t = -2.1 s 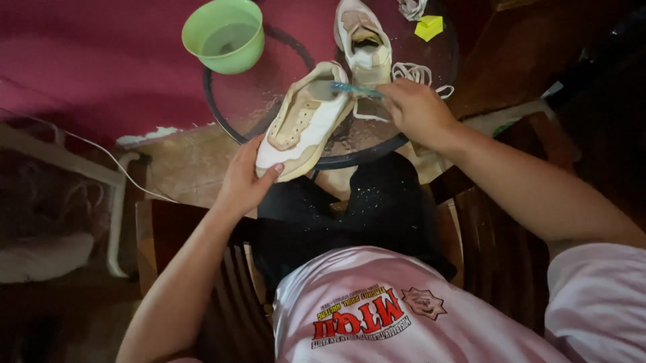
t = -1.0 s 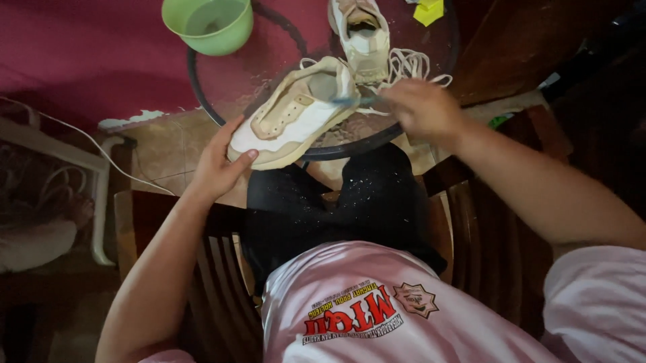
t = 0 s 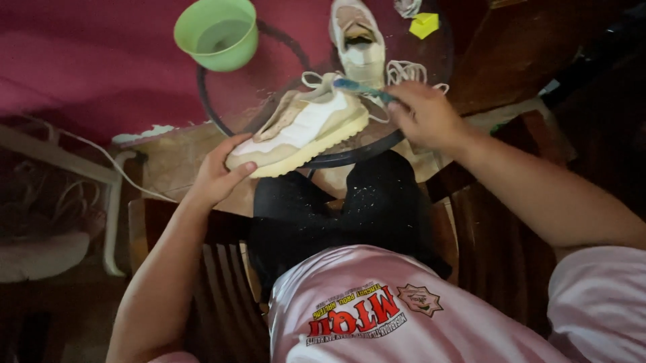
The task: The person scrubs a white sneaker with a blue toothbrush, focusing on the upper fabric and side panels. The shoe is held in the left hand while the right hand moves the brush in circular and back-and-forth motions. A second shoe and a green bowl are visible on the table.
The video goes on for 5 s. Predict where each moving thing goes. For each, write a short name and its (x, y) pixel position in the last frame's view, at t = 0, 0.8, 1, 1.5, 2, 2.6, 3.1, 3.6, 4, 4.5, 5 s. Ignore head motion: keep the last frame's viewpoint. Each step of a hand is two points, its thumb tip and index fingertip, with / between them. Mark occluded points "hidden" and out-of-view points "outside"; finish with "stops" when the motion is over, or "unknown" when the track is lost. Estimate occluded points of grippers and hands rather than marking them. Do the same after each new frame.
blue toothbrush: (367, 91) (331, 143) (343, 109) (326, 149) (334, 118) (331, 132) (341, 123) (346, 126) (323, 164) (325, 161) (334, 146)
left hand: (255, 166)/(249, 135) (256, 162)/(251, 134) (255, 158)/(250, 134) (257, 163)/(249, 137) (267, 169)/(254, 137) (272, 175)/(256, 138) (255, 163)/(251, 138) (257, 163)/(252, 139) (260, 167)/(254, 141) (266, 172)/(256, 138) (268, 170)/(258, 138)
right hand: (391, 111)/(387, 97) (371, 144)/(348, 136) (378, 132)/(356, 113) (364, 154)/(338, 144) (373, 136)/(351, 127) (368, 135)/(351, 127) (377, 129)/(351, 114) (383, 113)/(358, 114) (360, 151)/(334, 149) (362, 150)/(341, 147) (368, 138)/(353, 134)

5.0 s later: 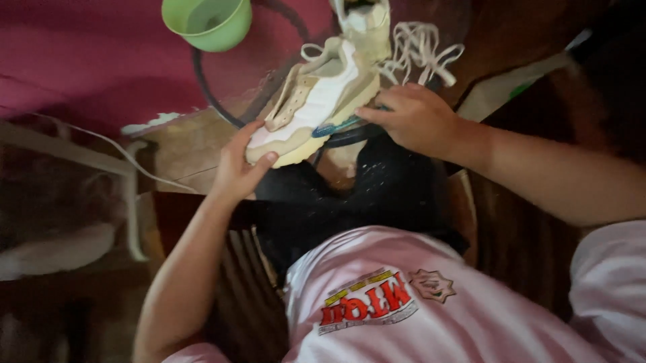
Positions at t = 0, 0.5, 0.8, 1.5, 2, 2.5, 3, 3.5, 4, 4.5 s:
blue toothbrush: (342, 125) (353, 105) (355, 80) (327, 148) (340, 132) (344, 115) (344, 120) (344, 127) (349, 129) (372, 95)
left hand: (274, 155)/(261, 122) (273, 152)/(262, 121) (274, 153)/(261, 119) (296, 170)/(274, 125) (294, 169)/(273, 126) (293, 169)/(272, 126) (292, 166)/(271, 124) (290, 167)/(269, 125) (289, 166)/(269, 123) (280, 161)/(264, 122)
right hand: (378, 114)/(362, 110) (393, 103)/(372, 99) (396, 93)/(373, 77) (367, 143)/(343, 138) (383, 117)/(358, 119) (380, 122)/(358, 109) (378, 119)/(355, 117) (382, 117)/(356, 116) (386, 114)/(364, 114) (408, 83)/(387, 79)

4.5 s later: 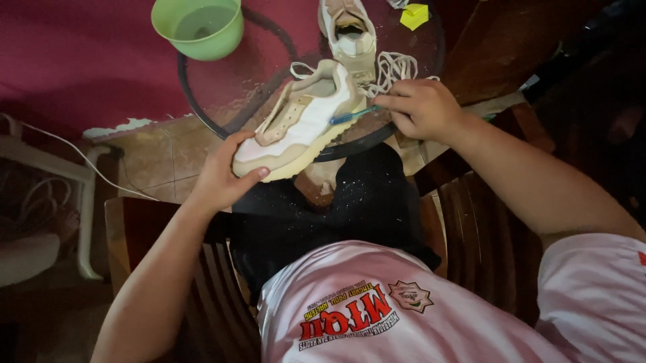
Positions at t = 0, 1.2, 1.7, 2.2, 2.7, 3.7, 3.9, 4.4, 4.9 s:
blue toothbrush: (358, 113) (329, 127) (347, 111) (354, 105) (354, 115) (365, 87) (339, 113) (346, 116) (352, 115)
left hand: (266, 171)/(252, 131) (278, 177)/(257, 132) (275, 173)/(257, 128) (274, 175)/(256, 129) (270, 173)/(255, 131) (275, 177)/(258, 130) (277, 183)/(260, 135) (275, 180)/(258, 133) (272, 179)/(257, 130)
right hand: (392, 104)/(373, 100) (368, 129)/(345, 118) (392, 104)/(367, 93) (392, 100)/(368, 87) (388, 98)/(369, 98) (401, 91)/(382, 80) (378, 119)/(355, 106) (378, 115)/(365, 109) (388, 110)/(366, 104)

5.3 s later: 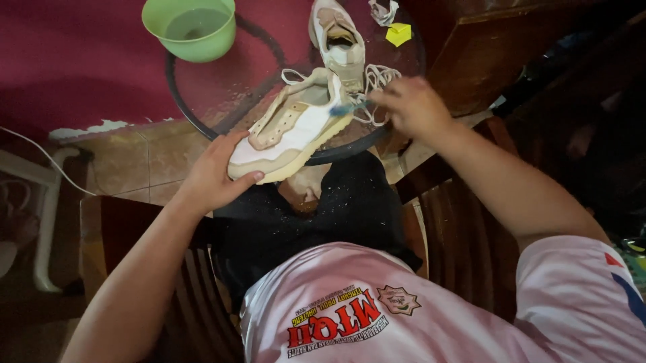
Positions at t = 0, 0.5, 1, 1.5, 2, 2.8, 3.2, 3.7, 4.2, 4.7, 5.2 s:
blue toothbrush: (356, 105) (344, 110) (343, 113) (359, 89) (344, 105) (341, 109) (320, 137) (315, 148) (317, 146) (326, 117) (310, 145)
left hand: (260, 174)/(248, 133) (260, 177)/(248, 132) (263, 176)/(249, 129) (257, 167)/(246, 129) (260, 172)/(246, 129) (262, 172)/(245, 130) (266, 180)/(248, 133) (270, 180)/(249, 133) (269, 179)/(250, 133) (270, 181)/(250, 134) (275, 182)/(251, 138)
right hand: (390, 108)/(367, 96) (376, 114)/(358, 105) (378, 116)/(358, 101) (388, 96)/(377, 88) (375, 115)/(358, 101) (371, 116)/(360, 106) (354, 142)/(332, 132) (350, 148)/(330, 140) (353, 145)/(334, 137) (362, 128)/(341, 110) (346, 148)/(326, 138)

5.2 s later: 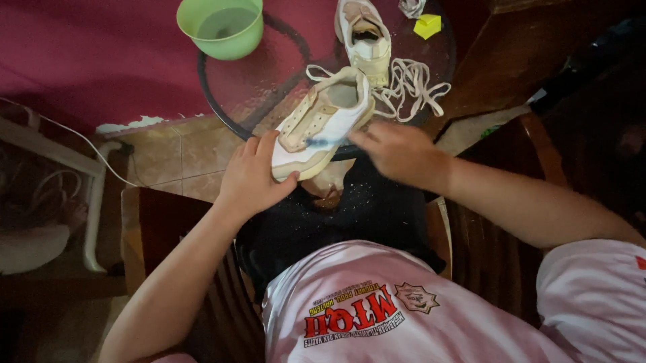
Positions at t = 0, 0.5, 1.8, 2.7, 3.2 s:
blue toothbrush: (334, 141) (348, 125) (354, 113) (355, 117) (355, 112)
left hand: (299, 177)/(277, 134) (308, 171)/(276, 124) (305, 169)/(277, 128) stops
right hand: (369, 145)/(350, 134) (376, 127)/(366, 117) (386, 120)/(382, 103) (381, 124)/(378, 109) (391, 119)/(387, 104)

